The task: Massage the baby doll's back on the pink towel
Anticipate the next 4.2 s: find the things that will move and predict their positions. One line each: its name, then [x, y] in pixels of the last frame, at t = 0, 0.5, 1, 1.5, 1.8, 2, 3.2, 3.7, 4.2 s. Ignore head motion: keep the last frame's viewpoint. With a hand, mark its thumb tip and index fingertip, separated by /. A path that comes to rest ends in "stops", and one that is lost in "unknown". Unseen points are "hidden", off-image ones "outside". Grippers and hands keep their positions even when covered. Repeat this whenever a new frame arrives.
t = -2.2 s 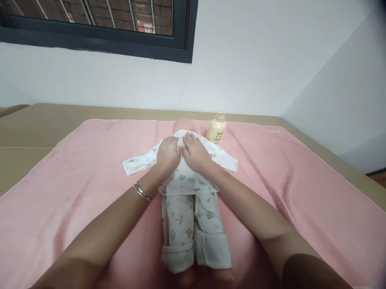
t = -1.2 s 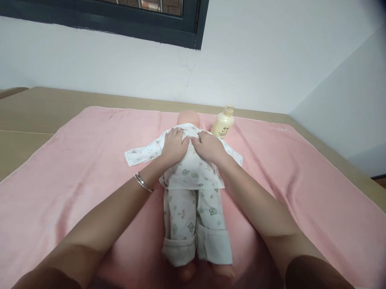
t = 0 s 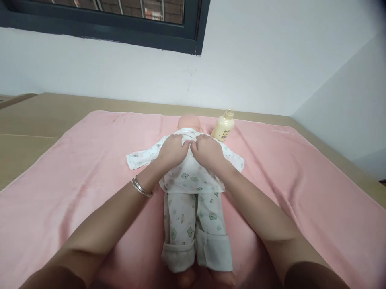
right hand: [193, 141]/[195, 143] [191, 142]/[194, 135] [189, 143]/[195, 139] [192, 141]/[195, 145] [192, 142]/[195, 143] [192, 141]/[193, 141] [192, 144]/[192, 136] [195, 140]/[196, 140] [193, 142]/[197, 134]

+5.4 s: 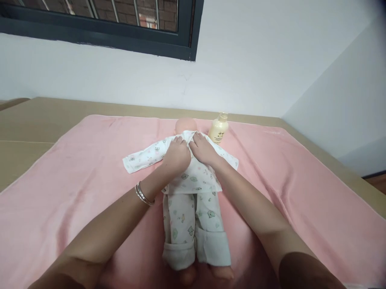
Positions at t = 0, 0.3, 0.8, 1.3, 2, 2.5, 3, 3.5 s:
baby doll in white patterned pajamas: [191, 189] [191, 189] [190, 190] [191, 188] [193, 189] [194, 185] [203, 181] [203, 181]
left hand: [186, 147]/[186, 143] [182, 142]/[182, 141] [180, 141]/[182, 135] [167, 135]/[169, 132] [157, 123]/[162, 116] [180, 131]/[182, 127] [199, 96]/[206, 105] [192, 100]/[201, 106]
right hand: [191, 141]/[189, 140] [188, 147]/[188, 147] [186, 150]/[186, 140] [189, 141]/[185, 132] [182, 151]/[176, 139] [187, 143]/[182, 134] [219, 125]/[219, 106] [217, 123]/[216, 106]

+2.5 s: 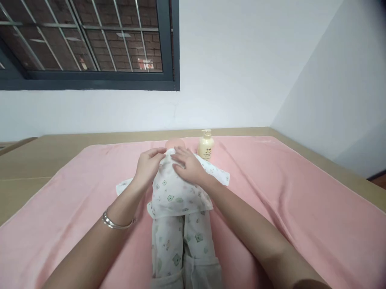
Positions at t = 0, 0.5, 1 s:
baby doll in white patterned pajamas: [180, 209] [190, 203] [190, 203]
left hand: [165, 155]/[168, 151] [183, 122]/[192, 127] [176, 125]/[187, 129]
right hand: [175, 165]/[171, 156] [204, 143]/[203, 126] [203, 142]/[200, 128]

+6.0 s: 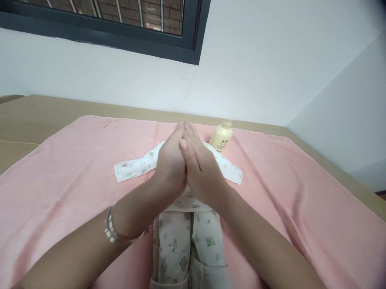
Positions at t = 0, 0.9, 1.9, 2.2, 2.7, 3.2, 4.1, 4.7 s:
left hand: [184, 128]/[197, 134] [179, 150]/[183, 144] [183, 154]/[182, 160] [182, 148]/[181, 148] [181, 148]/[179, 146] [182, 148]/[180, 151] [183, 148]/[178, 146] [184, 151]/[176, 154]
right hand: [179, 141]/[173, 124] [186, 148]/[192, 138] [190, 148]/[191, 148] [188, 154]/[191, 157] [188, 152]/[189, 155] [189, 148]/[189, 146] [189, 154]/[194, 160] [189, 147]/[191, 150]

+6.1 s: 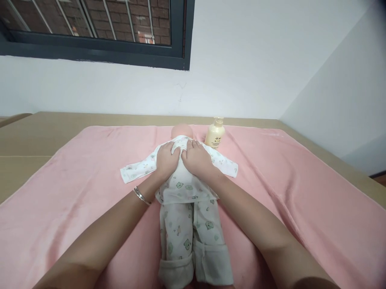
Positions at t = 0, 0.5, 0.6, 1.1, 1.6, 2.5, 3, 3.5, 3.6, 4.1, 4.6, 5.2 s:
left hand: [178, 147]/[179, 148] [180, 150]/[182, 148] [179, 149]/[180, 150] [176, 149]/[180, 146] [180, 148]/[182, 154] [179, 150]/[180, 155] [177, 161]/[179, 167] [183, 159]/[185, 164] [183, 157]/[184, 160] [178, 150]/[176, 144] [177, 149]/[175, 143] [180, 148]/[176, 151]

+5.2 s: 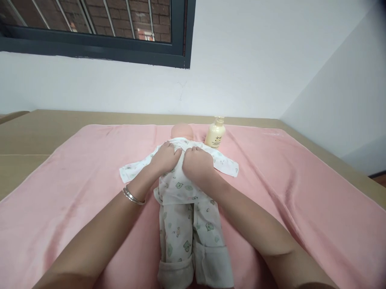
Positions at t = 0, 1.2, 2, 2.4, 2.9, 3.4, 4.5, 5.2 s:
left hand: [180, 147]/[176, 150] [181, 149]/[176, 150] [181, 156]/[175, 155] [182, 151]/[175, 154] stops
right hand: [189, 160]/[190, 157] [188, 151]/[191, 156] [188, 152]/[188, 155] [186, 149]/[190, 149] [186, 149]/[190, 150] [186, 147]/[188, 147] [188, 148]/[191, 145] [188, 149]/[192, 152]

